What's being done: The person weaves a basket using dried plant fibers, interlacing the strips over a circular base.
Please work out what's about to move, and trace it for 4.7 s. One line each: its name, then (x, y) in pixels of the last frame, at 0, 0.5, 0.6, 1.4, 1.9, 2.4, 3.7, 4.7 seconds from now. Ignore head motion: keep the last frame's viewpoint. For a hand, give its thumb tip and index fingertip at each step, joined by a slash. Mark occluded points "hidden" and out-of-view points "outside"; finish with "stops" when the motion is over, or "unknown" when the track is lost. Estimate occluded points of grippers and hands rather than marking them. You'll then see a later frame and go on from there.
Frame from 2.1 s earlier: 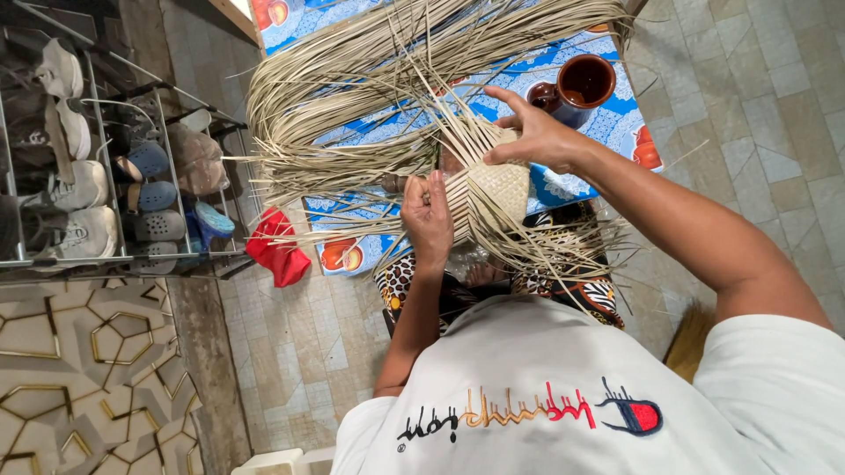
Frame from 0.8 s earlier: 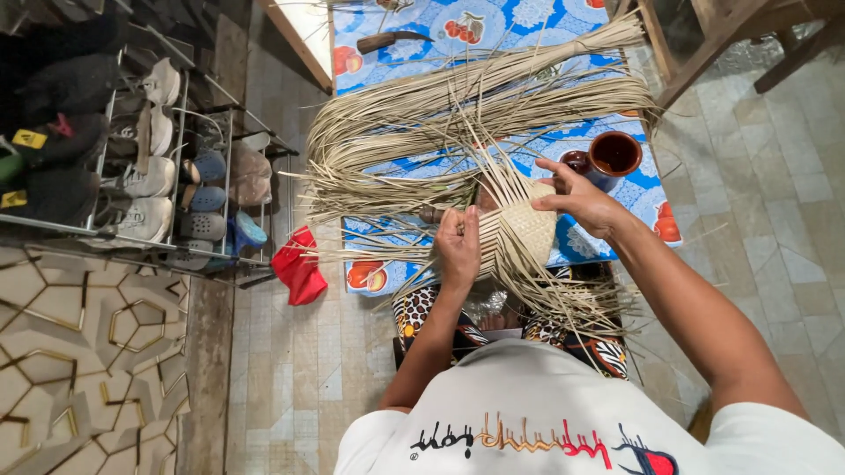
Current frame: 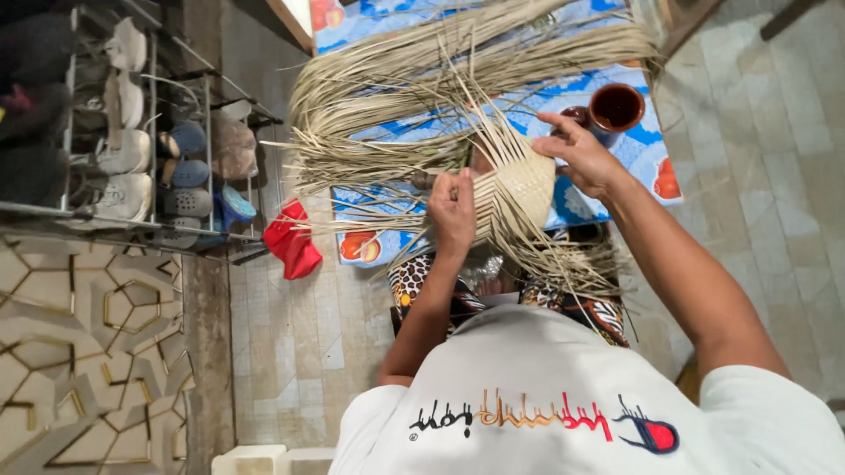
right hand: (534, 147)/(540, 113) (540, 179)/(543, 151) (534, 182)/(530, 166) (524, 142)/(526, 147) (520, 139)/(526, 148) (515, 136)/(523, 142) (541, 53)/(551, 48) (529, 127)/(534, 130)

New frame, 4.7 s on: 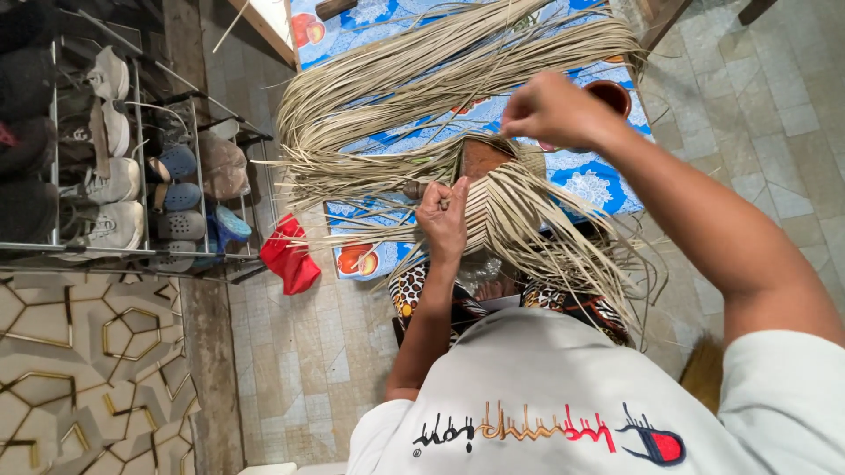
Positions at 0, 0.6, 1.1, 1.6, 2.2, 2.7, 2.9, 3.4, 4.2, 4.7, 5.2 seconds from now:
left hand: (463, 181)/(453, 209) (463, 183)/(454, 208) (462, 184)/(454, 210) (465, 183)/(456, 210) (465, 177)/(456, 205) (462, 177)/(453, 206) (459, 176)/(451, 205) (461, 177)/(453, 205) (466, 177)/(458, 204) (467, 177)/(462, 167) (458, 183)/(482, 175)
right hand: (505, 130)/(511, 133) (474, 139)/(488, 134) (497, 120)/(506, 119) (672, 293)/(686, 283) (583, 205)/(552, 128) (628, 127)/(625, 93) (574, 184)/(548, 102) (501, 192)/(484, 147) (499, 185)/(488, 173) (499, 189)/(489, 173) (501, 195)/(489, 176)

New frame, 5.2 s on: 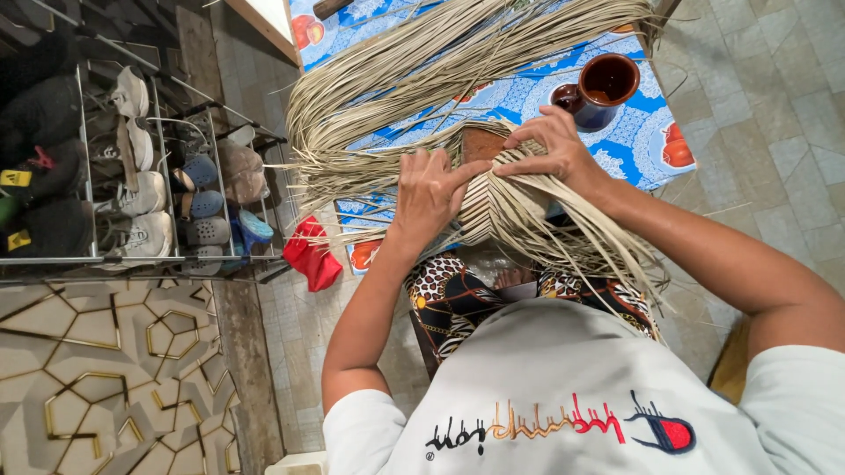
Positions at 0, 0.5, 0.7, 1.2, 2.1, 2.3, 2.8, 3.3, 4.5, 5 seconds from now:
right hand: (510, 184)/(496, 167) (482, 156)/(479, 142) (496, 169)/(499, 155) (486, 154)/(489, 151) (505, 164)/(504, 146) (509, 172)/(501, 163) (499, 154)/(482, 143) (504, 168)/(503, 159) (485, 138)/(480, 137) (508, 173)/(499, 167)

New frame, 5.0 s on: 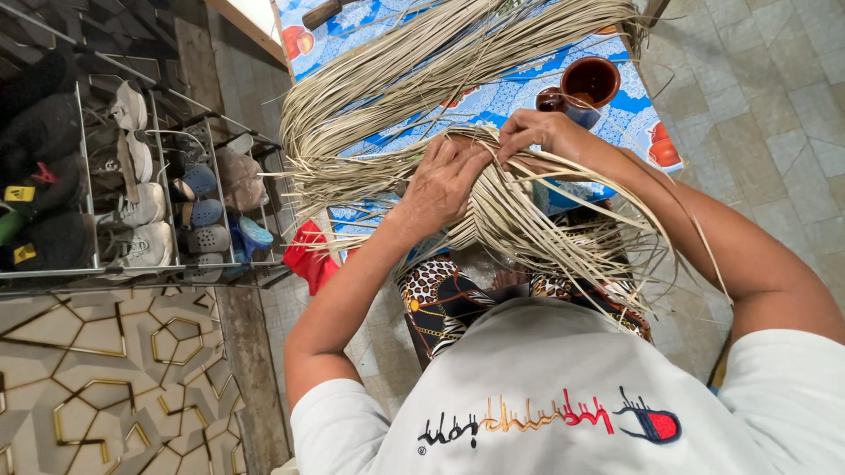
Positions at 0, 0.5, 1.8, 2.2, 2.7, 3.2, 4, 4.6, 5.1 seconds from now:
partly woven straw basket with loose strands: (494, 201) (493, 198) (490, 197) (490, 201) (479, 205) (484, 193) (498, 195) (454, 178) (438, 195)
left hand: (471, 171)/(491, 157) (472, 171)/(488, 162) (471, 166)/(490, 153) (477, 172)/(494, 156) (476, 177)/(484, 169) (465, 175)/(494, 153) (478, 182)/(506, 157) (490, 179)/(472, 141) (493, 182)/(456, 148)
right hand: (510, 169)/(501, 163) (483, 143)/(483, 140) (477, 141)/(469, 116) (511, 168)/(489, 115) (453, 157)/(434, 140) outside (476, 245)/(508, 171) (506, 149)/(496, 129) (450, 139)/(452, 146)

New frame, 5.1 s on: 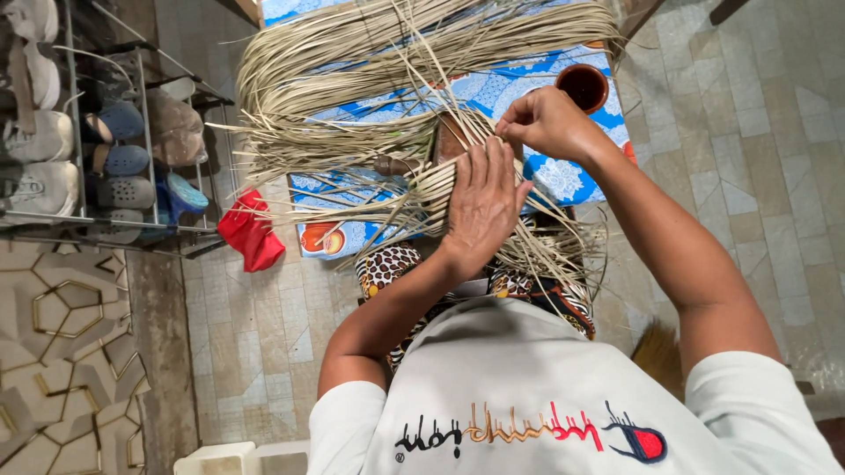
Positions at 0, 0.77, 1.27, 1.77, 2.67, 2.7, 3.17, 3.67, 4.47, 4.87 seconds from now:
partly woven straw basket with loose strands: (475, 185) (474, 167) (475, 163) (478, 170) (475, 170) (475, 169) (481, 170) (488, 163) (484, 172) (475, 173)
left hand: (534, 180)/(505, 142) (543, 171)/(506, 135) (544, 167)/(506, 132) (546, 172)/(510, 137) (541, 171)/(507, 132) (541, 172)/(507, 132) (543, 178)/(506, 138) (487, 138)/(493, 114) (444, 154)/(447, 146) (436, 147)/(426, 138)
right hand: (498, 132)/(497, 140) (496, 125)/(502, 128) (499, 124)/(498, 121) (496, 125)/(505, 121) (496, 122)/(510, 122) (491, 119)/(514, 118) outside unknown

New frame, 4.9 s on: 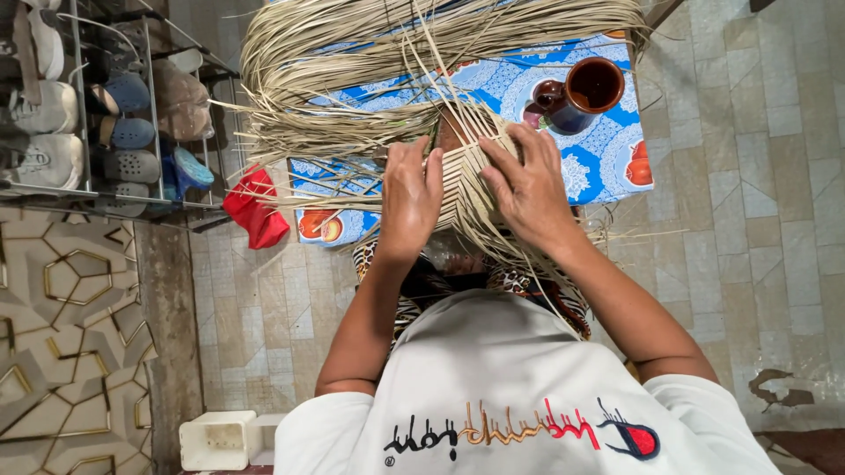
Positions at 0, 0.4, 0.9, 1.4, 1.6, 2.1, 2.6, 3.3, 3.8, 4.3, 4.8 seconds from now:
partly woven straw basket with loose strands: (475, 178) (477, 181) (470, 180) (479, 177) (477, 175) (478, 172) (485, 165) (482, 172) (481, 178) (485, 174) (492, 177)
left hand: (435, 151)/(427, 139) (444, 145)/(427, 160) (430, 142)/(423, 178) (427, 145)/(423, 183) (426, 144)/(419, 183) (428, 145)/(418, 179) (430, 148)/(420, 180) (433, 146)/(426, 182) (429, 146)/(416, 179) (435, 149)/(430, 181) (439, 150)/(435, 181)
right hand: (486, 171)/(480, 144) (453, 189)/(457, 149) (456, 188)/(456, 152) (501, 229)/(522, 124) (492, 218)/(493, 129) (450, 124)/(452, 130) (481, 62)/outside (479, 86)/(475, 99) (417, 96)/(434, 81) (584, 211)/(586, 242) (711, 227)/(772, 195)

